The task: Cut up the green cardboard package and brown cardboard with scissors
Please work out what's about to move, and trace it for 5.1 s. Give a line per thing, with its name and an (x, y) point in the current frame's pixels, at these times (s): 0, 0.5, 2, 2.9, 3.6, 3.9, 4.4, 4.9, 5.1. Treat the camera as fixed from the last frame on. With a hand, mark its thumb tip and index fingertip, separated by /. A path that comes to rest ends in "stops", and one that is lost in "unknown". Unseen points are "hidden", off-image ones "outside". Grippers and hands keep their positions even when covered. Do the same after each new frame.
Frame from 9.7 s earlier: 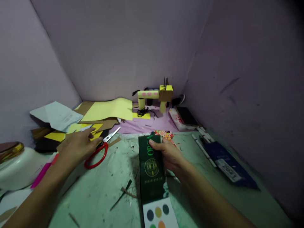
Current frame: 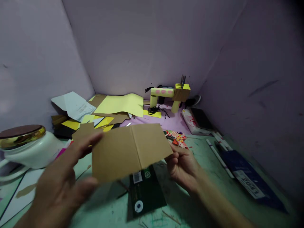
green cardboard strip with gold emblem and colour dots: (131, 152) (141, 155) (141, 161) (139, 159) (141, 157) (142, 157) (143, 156) stops
green cardboard strip with barcode: (145, 184) (145, 184) (145, 184) (137, 181) (142, 176) (143, 176) (145, 174) (147, 174) (149, 173)
right hand: (165, 143)/(164, 143) (158, 155)/(156, 146) (153, 189)/(150, 151) (158, 194)/(155, 193) (157, 169)/(161, 169) (157, 170)/(161, 172) (157, 167)/(155, 159) (158, 167)/(156, 160) (158, 167)/(158, 159)

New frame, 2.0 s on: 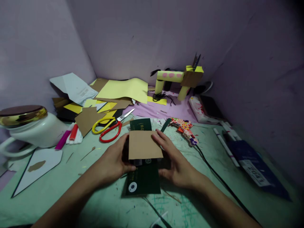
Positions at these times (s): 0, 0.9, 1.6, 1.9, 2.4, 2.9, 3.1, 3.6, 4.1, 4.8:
green cardboard strip with gold emblem and colour dots: (145, 145) (143, 144) (145, 142) (146, 142) (147, 140) (149, 141) (150, 141) (149, 141) (149, 141) (132, 115)
green cardboard strip with barcode: (143, 166) (143, 163) (147, 158) (148, 158) (149, 157) (150, 157) (150, 157) (148, 157) (148, 157) (133, 135)
left hand: (140, 165)/(140, 135) (136, 164)/(140, 134) (142, 166)/(131, 125) (144, 164)/(138, 130) (144, 161)/(134, 127) (143, 156)/(141, 131) (143, 156)/(141, 134) (142, 152)/(141, 135) (142, 153)/(141, 135) (114, 131)/(117, 120)
right hand: (156, 171)/(154, 136) (162, 176)/(159, 176) (161, 153)/(166, 154) (161, 154)/(166, 157) (162, 152)/(160, 144) (162, 152)/(161, 145) (162, 152)/(162, 144) (159, 151)/(163, 138) (160, 151)/(163, 139) (166, 152)/(172, 138)

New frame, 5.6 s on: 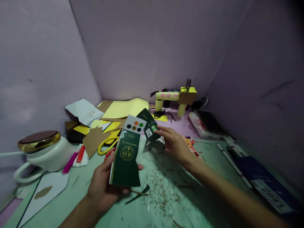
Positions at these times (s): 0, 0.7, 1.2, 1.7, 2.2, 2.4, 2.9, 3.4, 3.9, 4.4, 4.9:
green cardboard strip with gold emblem and colour dots: (127, 152) (162, 200) (161, 206) (161, 207) (161, 209) (162, 211) (163, 216) (164, 221) (164, 226) stops
left hand: (118, 153)/(131, 153) (148, 185)/(146, 172) (151, 180)/(147, 180) (147, 179)/(145, 179) (145, 184)/(146, 183) (147, 190)/(147, 187) (147, 188)/(146, 188) (147, 193)/(148, 189) (146, 191)/(148, 190) (146, 193)/(150, 195) (144, 197)/(151, 195)
right hand: (164, 138)/(155, 134) (161, 176)/(159, 165) (163, 182)/(162, 181) (166, 179)/(163, 181) (170, 185)/(162, 186) (167, 190)/(162, 187) (168, 188)/(161, 186) (166, 194)/(161, 189) (160, 185)/(162, 190) (161, 192)/(163, 196) (163, 194)/(160, 192)

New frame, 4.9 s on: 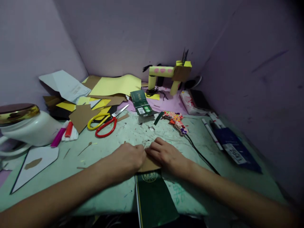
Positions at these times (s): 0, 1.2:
green cardboard strip with gold emblem and colour dots: (151, 181) (146, 162)
left hand: (134, 161)/(140, 160) (139, 139)/(142, 138)
right hand: (150, 159)/(148, 158) (170, 154)/(164, 148)

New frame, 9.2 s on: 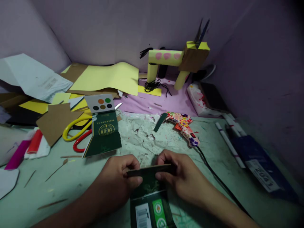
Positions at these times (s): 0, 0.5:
green cardboard strip with barcode: (150, 199) (150, 209)
left hand: (139, 178)/(135, 179) (140, 177)/(133, 187)
right hand: (161, 170)/(159, 171) (164, 179)/(153, 180)

